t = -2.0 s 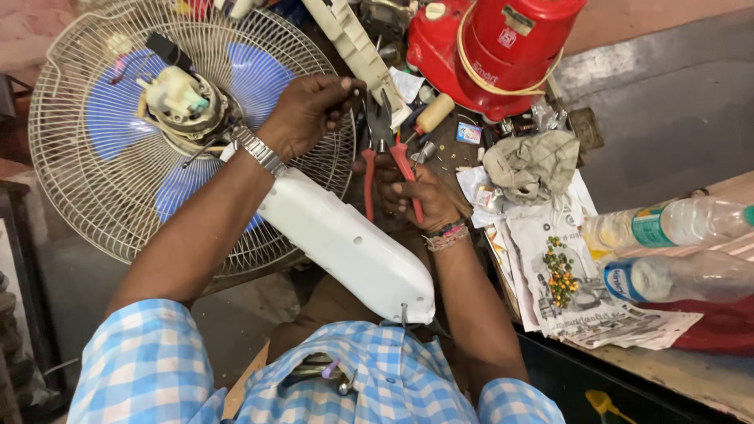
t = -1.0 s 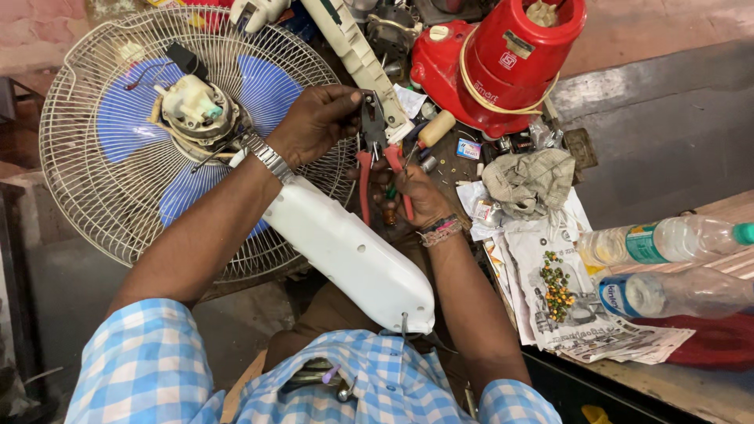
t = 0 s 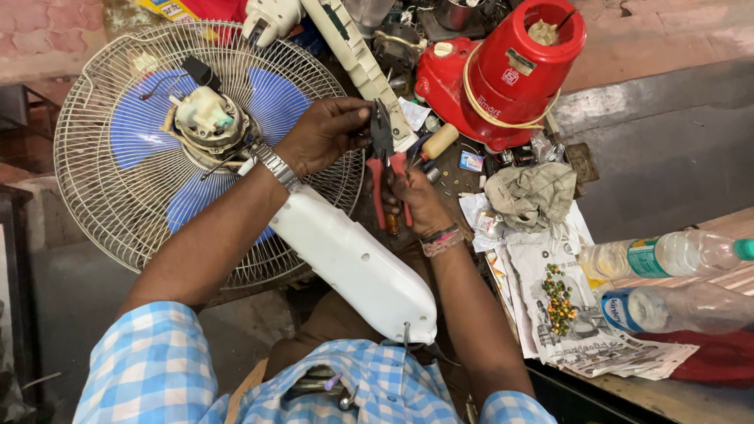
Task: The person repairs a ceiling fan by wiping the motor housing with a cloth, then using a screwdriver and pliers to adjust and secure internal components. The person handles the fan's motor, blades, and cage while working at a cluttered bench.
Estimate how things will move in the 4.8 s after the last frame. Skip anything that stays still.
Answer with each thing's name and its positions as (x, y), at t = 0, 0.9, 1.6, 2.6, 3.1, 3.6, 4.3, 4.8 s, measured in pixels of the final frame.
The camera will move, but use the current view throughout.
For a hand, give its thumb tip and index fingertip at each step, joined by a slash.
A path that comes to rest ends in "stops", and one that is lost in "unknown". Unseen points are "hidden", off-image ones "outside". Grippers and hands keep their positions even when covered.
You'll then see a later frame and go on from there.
red-handled pliers: (385, 153) (370, 125) (373, 135) stops
green-handled screwdriver: (409, 183) (430, 145) (455, 128) (451, 129) (445, 127) (440, 127) (447, 132) (433, 127)
left hand: (364, 110)/(375, 108) (368, 115)/(376, 128) (380, 162)/(384, 142) (372, 177)/(385, 146) (377, 170)/(385, 139) stops
right hand: (396, 175)/(381, 168) (422, 154)/(428, 126) (452, 124)/(458, 119) (451, 132)/(464, 105) (448, 125)/(457, 99) (437, 131)/(451, 100) (432, 131)/(444, 110) (420, 119)/(427, 109)

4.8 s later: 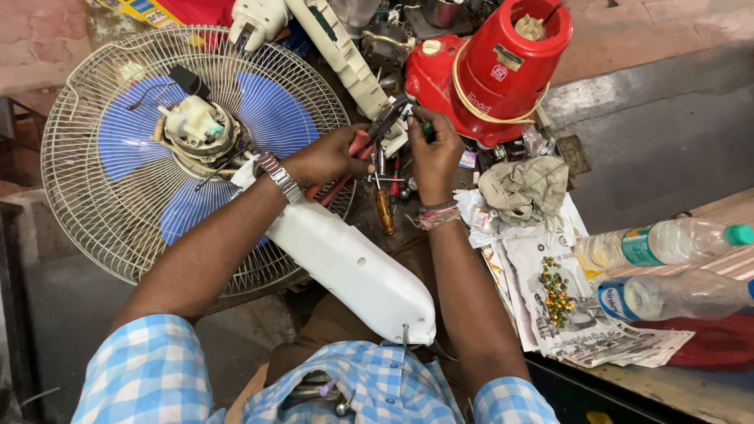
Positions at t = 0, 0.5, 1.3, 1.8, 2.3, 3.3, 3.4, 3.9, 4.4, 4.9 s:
red-handled pliers: (365, 141) (367, 152) (366, 146) (366, 134) (339, 187) stops
green-handled screwdriver: (425, 127) (459, 175) (473, 171) (377, 176) (395, 193) (365, 180) (354, 170) (284, 149) (278, 153) (281, 155)
caged fan with blue blades and white stand: (245, 172) (245, 172) (245, 172) (245, 172) (245, 172) (248, 161) (249, 156) stops
left hand: (373, 171)/(377, 140) (368, 186)/(375, 143) (370, 175)/(371, 143) (377, 147)/(385, 132) (350, 131)/(347, 106) (252, 163)/(226, 166) (250, 164)/(227, 166) (245, 160)/(227, 164) stops
right hand: (412, 120)/(419, 110) (443, 170)/(449, 161) (449, 164)/(457, 154) (356, 185)/(352, 178) (381, 203)/(380, 199) (349, 183)/(349, 171) (335, 175)/(335, 163) (276, 157)/(269, 145) (272, 160)/(261, 148) (276, 164)/(268, 151)

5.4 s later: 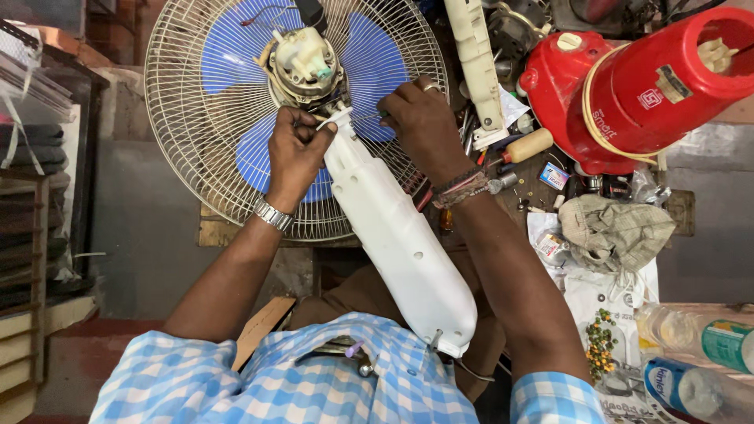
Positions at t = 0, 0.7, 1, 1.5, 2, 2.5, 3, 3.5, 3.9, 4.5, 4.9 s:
green-handled screwdriver: (384, 119) (381, 117) (382, 117) (376, 117) (368, 114) (368, 113) (367, 115) (363, 115) (354, 110) (379, 118) (410, 177)
right hand: (382, 123)/(383, 109) (381, 121)/(379, 107) (380, 121)/(379, 107) (368, 123)/(374, 94) (361, 113)/(371, 99) (364, 109)/(373, 105) (364, 116)/(376, 111) (368, 108)/(366, 109) (358, 110)/(357, 109) (377, 116)/(379, 118) (450, 297)/(466, 248)

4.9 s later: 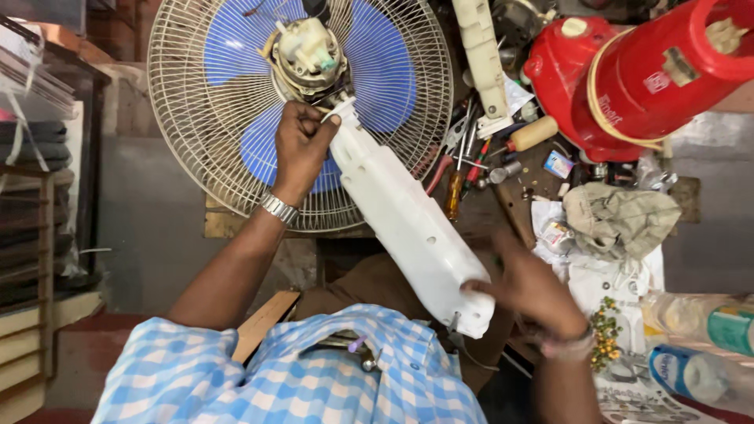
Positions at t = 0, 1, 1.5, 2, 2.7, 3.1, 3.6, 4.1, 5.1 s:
green-handled screwdriver: (417, 159) (502, 306) (492, 332) (494, 326) (521, 308) (497, 333) (495, 342) (501, 336) (490, 336)
left hand: (337, 119)/(320, 117) (326, 130)/(326, 135) (324, 135)/(324, 140) (301, 143)/(287, 133) (355, 97)/(350, 103) (344, 98)/(340, 91) (337, 91)/(332, 79) (333, 87)/(326, 68) (317, 89)/(312, 74)
right hand: (461, 280)/(476, 231) (457, 324)/(508, 272) (451, 338)/(505, 305) (458, 326)/(505, 306) (494, 314)/(508, 302) (481, 328)/(497, 320) (481, 335)/(499, 328) stops

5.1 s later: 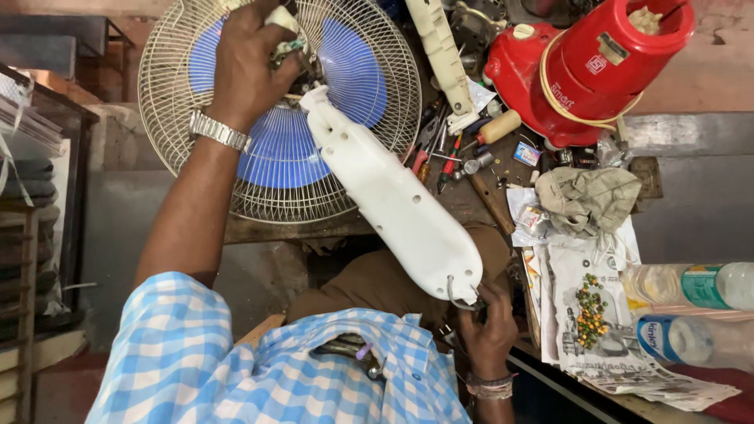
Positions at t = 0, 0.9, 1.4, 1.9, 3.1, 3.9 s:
green-handled screwdriver: (481, 309) (497, 309) (539, 307) (542, 275) hidden (435, 175)
left hand: (292, 57)/(286, 42) (288, 59)/(281, 37) (343, 182)/(339, 177) (340, 229)/(330, 234) (387, 237)/(394, 210) (390, 230)/(394, 202)
right hand: (465, 300)/(481, 286) (465, 317)/(487, 284) (523, 309)/(533, 295) (516, 282)/(528, 269) (419, 183)/(416, 163) (477, 166)/(481, 151)

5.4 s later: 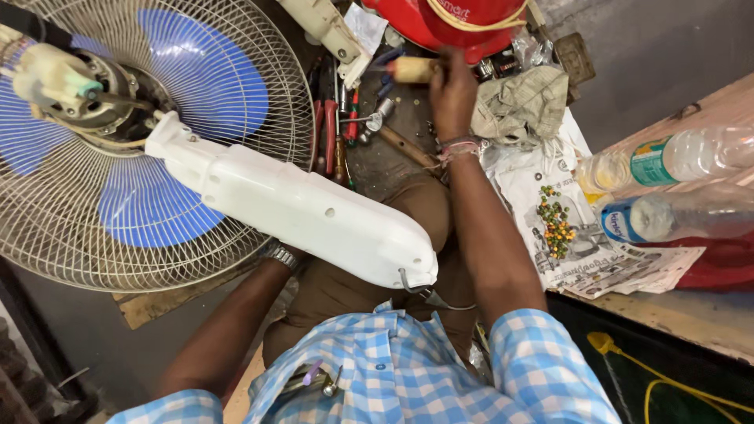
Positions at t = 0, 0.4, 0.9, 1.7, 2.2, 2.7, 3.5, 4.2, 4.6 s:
wooden-handled hammer: (398, 141) (398, 141) (398, 141) (419, 182) (391, 188) stops
crumpled beige cloth: (521, 106) (521, 106) (521, 106) (521, 106) (511, 101) (507, 89) (181, 288) (178, 284) (255, 226)
left hand: (333, 228)/(328, 205) (331, 229)/(327, 208) (330, 228)/(326, 209) (326, 229)/(324, 214) (324, 231)/(322, 218) (323, 230)/(322, 219) (231, 276)/(218, 219) (204, 264)/(188, 231) (248, 280)/(242, 217)
right hand: (424, 70)/(429, 43) (415, 85)/(420, 49) (430, 84)/(443, 56) (421, 200)/(428, 181) (501, 135)/(507, 118) (526, 102)/(538, 86) (245, 395)/(220, 299) outside/(225, 346) (272, 292)/(258, 251)

